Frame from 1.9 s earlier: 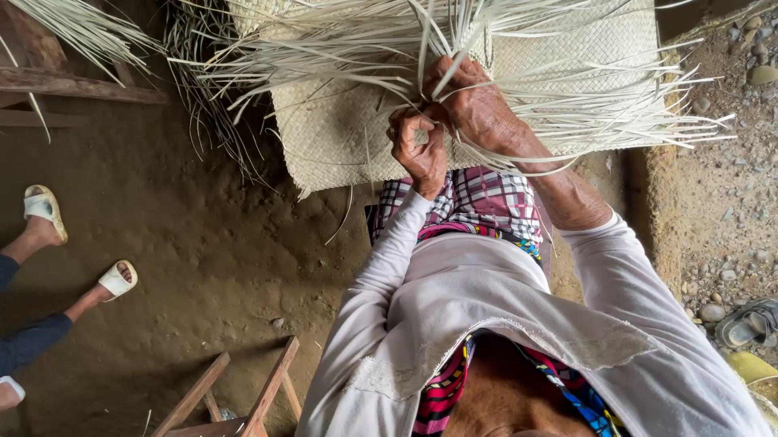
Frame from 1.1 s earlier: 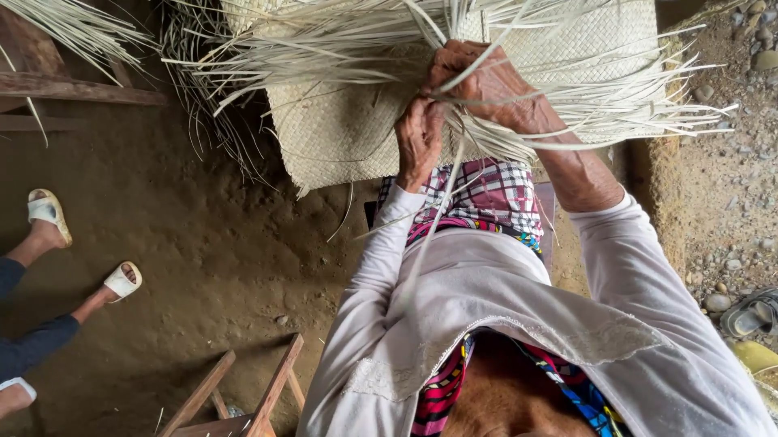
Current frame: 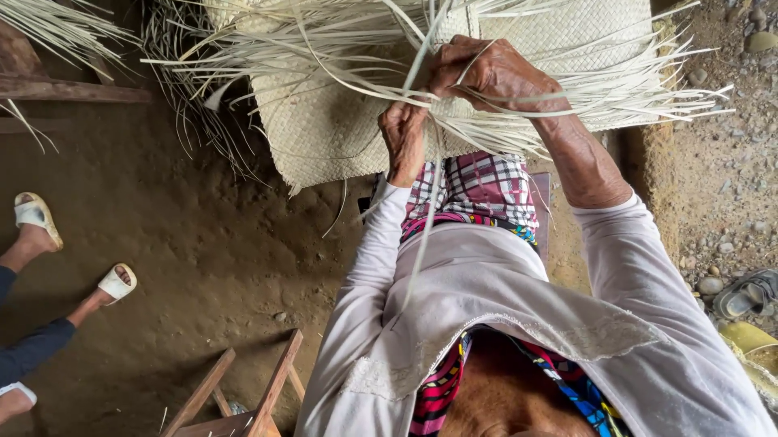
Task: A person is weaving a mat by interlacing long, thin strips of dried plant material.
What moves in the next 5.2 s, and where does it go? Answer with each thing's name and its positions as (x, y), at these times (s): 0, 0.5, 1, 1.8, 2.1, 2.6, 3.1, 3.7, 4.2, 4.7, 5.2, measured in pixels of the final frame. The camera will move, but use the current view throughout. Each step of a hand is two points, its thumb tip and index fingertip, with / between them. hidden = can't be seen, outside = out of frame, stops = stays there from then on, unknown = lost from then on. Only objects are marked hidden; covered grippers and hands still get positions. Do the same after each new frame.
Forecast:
small woven straw piece with long loose strips: (452, 63) (451, 63) (455, 63) (455, 67) (452, 67) (454, 59) (451, 61) (429, 64) (435, 67) (448, 48) (451, 58)
left hand: (428, 98)/(429, 93) (431, 96)/(431, 93) (443, 108)/(434, 96) (438, 100)/(434, 86) (435, 88)/(437, 86) (442, 108)/(449, 84) (390, 60)/(387, 57) (230, 62)/(239, 62) (409, 91)/(411, 68) (432, 64)/(417, 50) (420, 105)/(419, 72)
right hand: (435, 87)/(435, 96) (419, 82)/(421, 72) (423, 71)/(420, 71) (431, 73)/(442, 69) (445, 97)/(442, 94) (446, 95)/(442, 69) (485, 97)/(480, 81) (592, 68)/(653, 50) (445, 125)/(447, 88) (441, 63)/(428, 49) (396, 114)/(395, 110)

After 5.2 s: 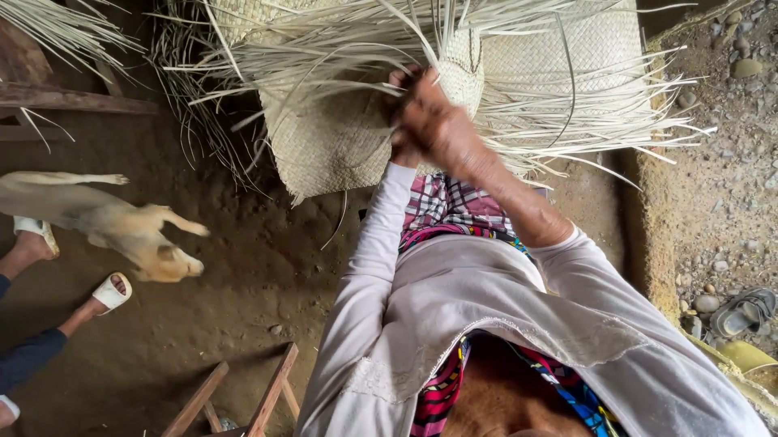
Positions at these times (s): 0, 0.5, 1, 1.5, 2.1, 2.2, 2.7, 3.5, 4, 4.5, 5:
small woven straw piece with long loose strips: (452, 75) (451, 79) (453, 77) (443, 76) (449, 74) (449, 75) (453, 75) (454, 82) (456, 87) (457, 75) (507, 52)
left hand: (421, 119)/(421, 88) (426, 154)/(422, 148) (407, 119)/(406, 122) (412, 113)/(415, 106) (307, 182)/(310, 185) (284, 202)/(287, 202) (301, 181)/(301, 178) (422, 126)/(423, 129) (422, 121)/(424, 128) (429, 118)/(430, 124) (475, 103)/(477, 96)
right hand: (400, 126)/(398, 122) (461, 74)/(463, 71) (449, 93)/(444, 86) (414, 88)/(419, 92) (411, 87)/(420, 89) (412, 85)/(419, 88) (431, 79)/(427, 71) (459, 110)/(434, 95) (545, 75)/(523, 84) (438, 114)/(434, 105) (476, 81)/(474, 90)

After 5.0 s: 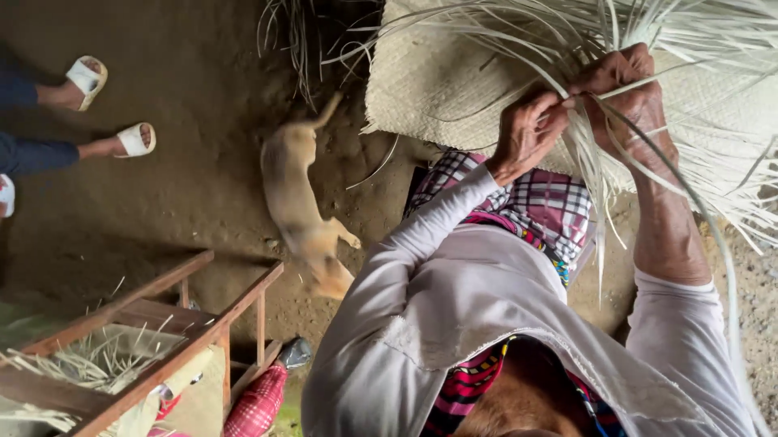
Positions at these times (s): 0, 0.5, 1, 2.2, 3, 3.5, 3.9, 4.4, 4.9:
small woven straw piece with long loose strips: (617, 63) (560, 73) (549, 76) (548, 76) (548, 80) (552, 84) (553, 86) (551, 86) (561, 82)
left hand: (559, 110)/(565, 102) (517, 108)/(512, 103) (498, 104)/(482, 105) (490, 119)/(495, 107) (488, 121)/(504, 104) (511, 109)/(514, 113) (485, 136)/(480, 136) (520, 108)/(509, 101) (527, 115)/(521, 107)
right hand: (575, 87)/(571, 95) (519, 102)/(520, 93) (503, 94)/(511, 101) (525, 82)/(530, 66) (512, 88)/(515, 79) (525, 97)/(521, 88) (535, 99)/(530, 104) (518, 80)/(522, 82) (540, 92)/(539, 98)

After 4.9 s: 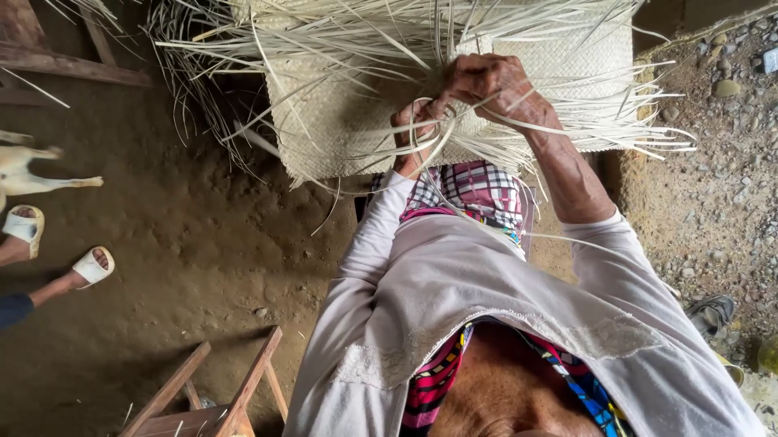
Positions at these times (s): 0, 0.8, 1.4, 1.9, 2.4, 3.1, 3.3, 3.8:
small woven straw piece with long loose strips: (464, 75) (465, 88) (464, 87) (466, 83) (466, 81) (469, 98) (465, 91) (469, 97)
left hand: (446, 109)/(441, 102) (442, 112)/(435, 96) (431, 87)/(429, 85) (432, 109)/(426, 86) (428, 96)/(414, 85) (386, 55)/(380, 56) (365, 43)/(366, 48) (249, 65)/(259, 58)
right hand: (442, 87)/(443, 93) (452, 96)/(444, 97) (446, 96)/(453, 90) (411, 142)/(425, 103) (430, 127)/(432, 115) (475, 121)/(476, 126) (488, 125)/(487, 129) (590, 98)/(669, 89)

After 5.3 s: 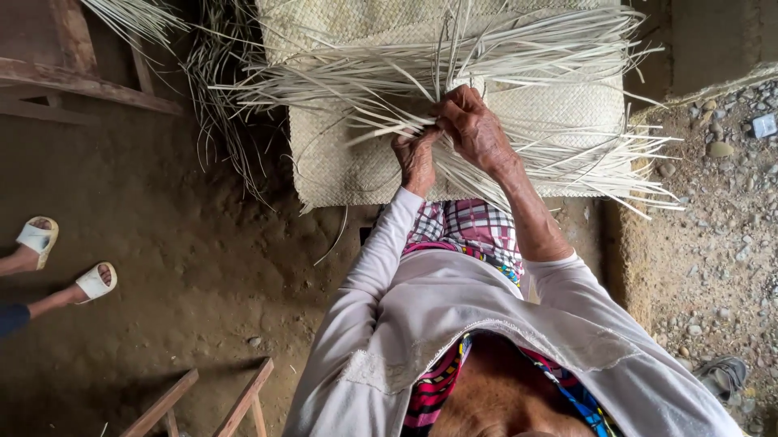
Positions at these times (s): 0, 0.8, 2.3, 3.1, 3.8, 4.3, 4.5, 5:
left hand: (447, 119)/(435, 111) (432, 176)/(432, 177) (431, 142)/(430, 149) (433, 149)/(432, 149) (438, 149)/(434, 148) (431, 147)/(425, 136) (427, 147)/(420, 137) (428, 152)/(428, 150)
right hand: (437, 121)/(438, 118) (461, 130)/(463, 122) (535, 102)/(535, 101) (440, 141)/(440, 128) (438, 151)/(442, 151) (433, 128)/(430, 131) (434, 128)/(436, 132) (431, 135)/(431, 132)

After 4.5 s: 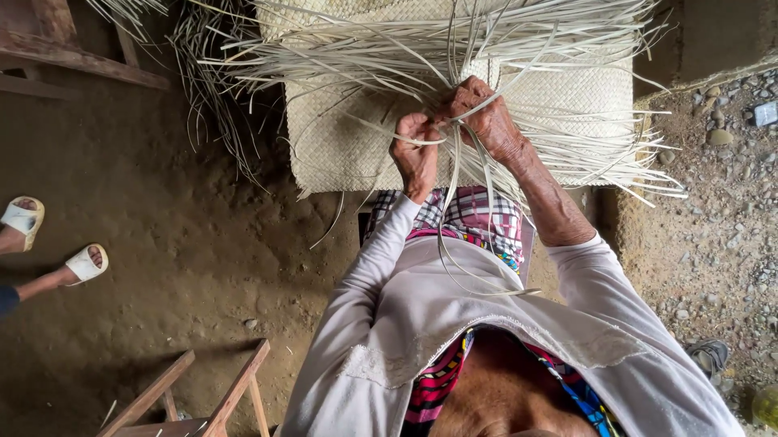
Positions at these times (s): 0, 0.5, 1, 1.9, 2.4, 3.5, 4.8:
left hand: (435, 131)/(428, 120) (436, 136)/(436, 133) (443, 126)/(441, 124) (451, 137)/(453, 135) (445, 149)/(460, 140) (437, 144)/(429, 138) (421, 136)/(448, 122)
right hand: (445, 110)/(447, 115) (440, 118)/(441, 115) (442, 130)/(446, 128) (450, 137)/(451, 132) (436, 119)/(450, 118) (448, 107)/(453, 110) (463, 102)/(462, 108)

